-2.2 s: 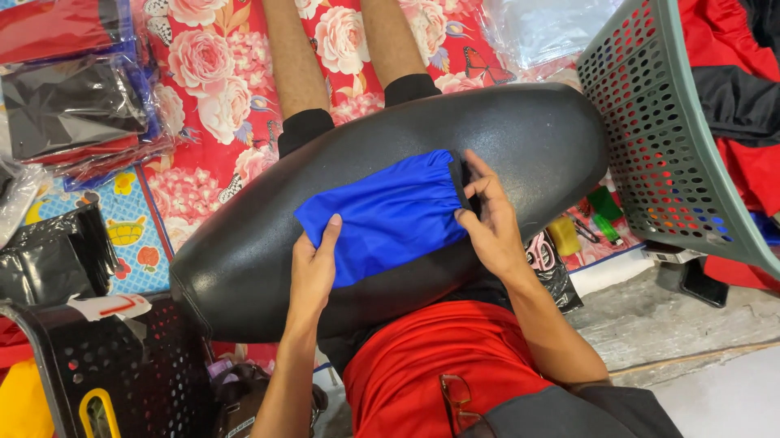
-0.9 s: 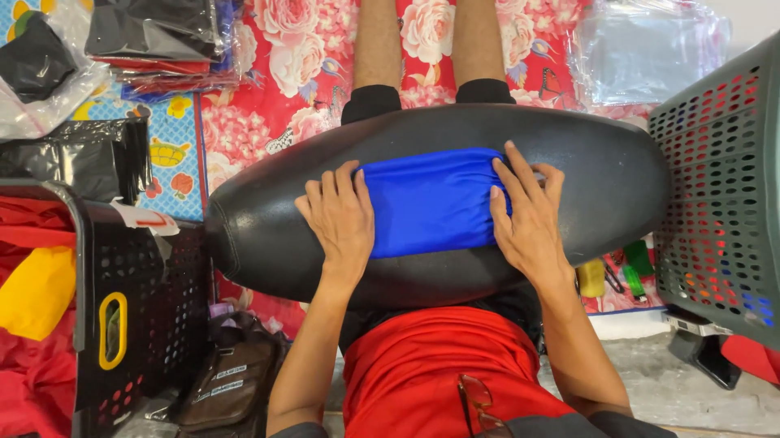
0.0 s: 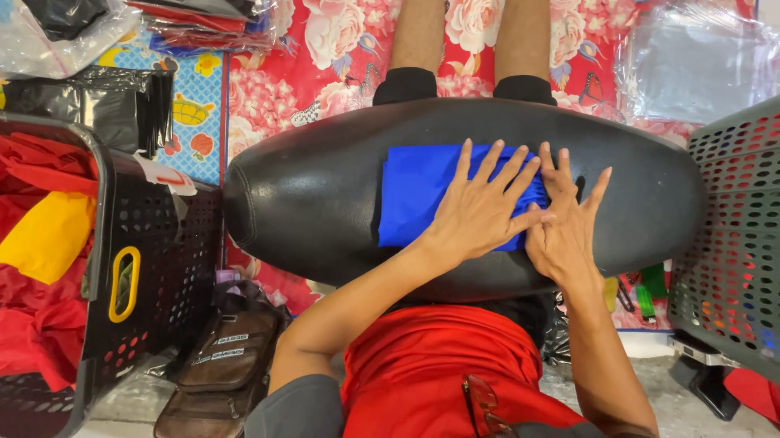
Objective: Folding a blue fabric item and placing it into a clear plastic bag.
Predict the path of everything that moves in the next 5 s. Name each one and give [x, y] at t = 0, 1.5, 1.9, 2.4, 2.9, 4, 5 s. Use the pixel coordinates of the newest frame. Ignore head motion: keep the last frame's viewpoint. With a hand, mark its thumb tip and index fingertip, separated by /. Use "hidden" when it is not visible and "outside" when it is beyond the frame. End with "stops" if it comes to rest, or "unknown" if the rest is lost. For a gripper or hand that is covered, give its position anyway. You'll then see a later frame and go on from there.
folded blue fabric cover: [453, 196] [464, 207] [469, 205] [466, 207] [469, 206] [477, 210] [482, 220]
left hand: [542, 214]/[534, 162] [519, 212]/[521, 162] [476, 198]/[447, 149] [433, 205]/[399, 158] [519, 203]/[518, 148] [447, 203]/[412, 154] [564, 206]/[532, 182]
right hand: [533, 201]/[542, 163] [527, 198]/[537, 161] [532, 197]/[533, 162] [534, 198]/[538, 159] [533, 200]/[538, 160] [554, 206]/[550, 168] [550, 224]/[578, 203]

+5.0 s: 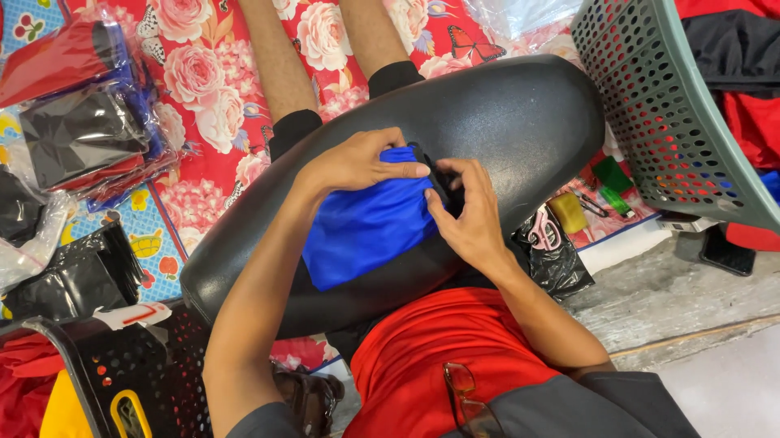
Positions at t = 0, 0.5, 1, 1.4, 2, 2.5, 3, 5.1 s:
folded blue fabric cover: [369, 221] [375, 232] [397, 228] [396, 220] [394, 231] [394, 250] [455, 198] [462, 224]
left hand: [425, 174]/[401, 164] [410, 217]/[387, 177] [334, 239]/[333, 215] [324, 214]/[317, 212] [322, 218]/[306, 193] [353, 261]/[356, 221] [352, 168]/[368, 143] outside
right hand: [427, 194]/[438, 164] [428, 213]/[418, 194] [450, 216]/[442, 179] [445, 215]/[450, 177] [447, 226]/[440, 195] [451, 227]/[441, 204] [516, 195]/[502, 177] [532, 203]/[491, 192]

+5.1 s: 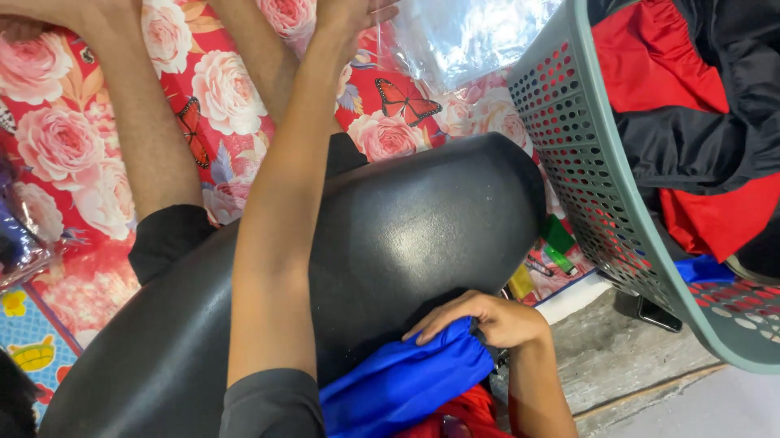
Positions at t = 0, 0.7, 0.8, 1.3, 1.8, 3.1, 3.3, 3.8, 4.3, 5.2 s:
folded blue fabric cover: [396, 383] [439, 391] [453, 378] [437, 291] [420, 297] [389, 331] [376, 343] [373, 345] [382, 340] [383, 340]
clear plastic bag: [445, 36] [247, 285] [241, 326] outside [142, 404] outside outside outside outside outside
left hand: outside [110, 307]/[79, 254] [89, 348]/[62, 301] outside outside outside outside outside outside/[170, 435] outside/[208, 437]
right hand: [476, 344]/[428, 343] [484, 352]/[458, 331] [513, 345]/[477, 317] [507, 312]/[507, 291] [488, 319]/[489, 303] [452, 338]/[448, 311] [443, 347]/[434, 317] [436, 346]/[424, 317] [448, 346]/[435, 316] [445, 342]/[436, 315]

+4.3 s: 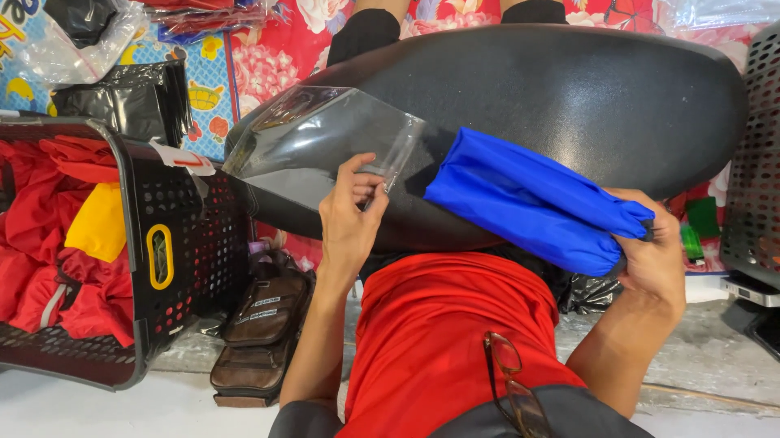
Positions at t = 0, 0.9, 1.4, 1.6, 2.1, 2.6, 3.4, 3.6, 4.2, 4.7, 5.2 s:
left hand: [383, 192]/[371, 157] [389, 185]/[386, 183] [374, 188]/[383, 172] [381, 184]/[379, 172] [389, 180]/[384, 169] [388, 181]/[385, 168] [394, 182]/[396, 167] [391, 191]/[398, 166] [393, 203]/[393, 183] [378, 191]/[378, 181] [386, 192]/[383, 183]

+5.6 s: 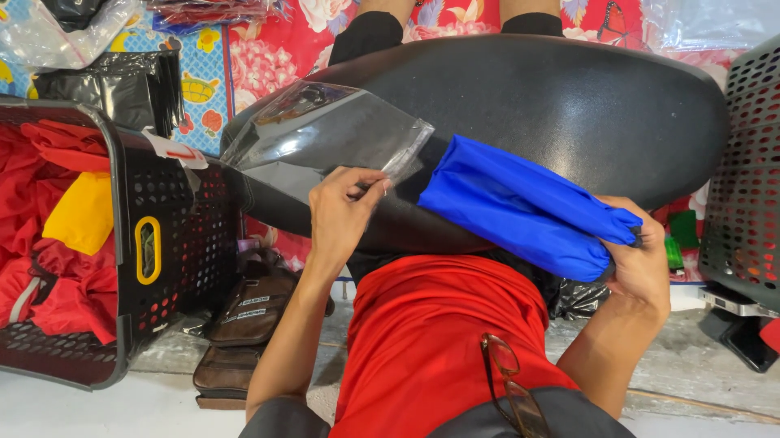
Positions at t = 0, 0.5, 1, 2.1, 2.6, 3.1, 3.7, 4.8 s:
folded blue fabric cover: [526, 208] [527, 209] [528, 209] [542, 204] [538, 204] [559, 198] [543, 200] [530, 190]
clear plastic bag: [324, 141] [323, 144] [323, 145] [311, 145] [327, 144] [332, 73] [355, 138] [375, 132]
left hand: [385, 186]/[383, 177] [375, 189]/[366, 160] [379, 196]/[397, 181] [386, 185]/[385, 171] [391, 182]/[374, 185] [359, 94]/[338, 95] [303, 185]/[308, 182] [370, 196]/[373, 191]
right hand: [591, 227]/[597, 200] [591, 228]/[596, 201] [592, 226]/[598, 201] [607, 223]/[614, 201] [604, 222]/[610, 200] [624, 221]/[633, 202] [608, 222]/[615, 198] [589, 214]/[596, 194]

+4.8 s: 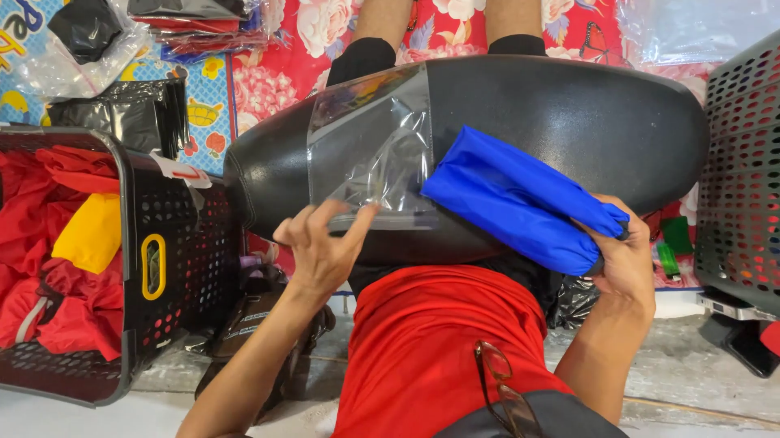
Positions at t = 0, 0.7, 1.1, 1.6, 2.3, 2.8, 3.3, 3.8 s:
folded blue fabric cover: [522, 200] [609, 203] [557, 215] [551, 205] [551, 206] [543, 199] [532, 198] [533, 196]
clear plastic bag: [370, 146] [411, 122] [413, 122] [416, 116] [421, 117] [425, 120] [408, 128] [400, 126]
left hand: [367, 206]/[370, 201] [457, 178]/[464, 164] [462, 169]/[479, 151] [472, 164]/[478, 148] [489, 146]/[507, 131] [505, 170]/[519, 147] [483, 156]/[487, 130] [479, 163]/[478, 156]
right hand: [579, 221]/[584, 202] [683, 243]/[697, 227] [630, 236]/[633, 214] [617, 219]/[620, 208] [609, 218]/[612, 201] [589, 219]/[605, 187] [576, 220]/[588, 196] [578, 209]/[588, 193]

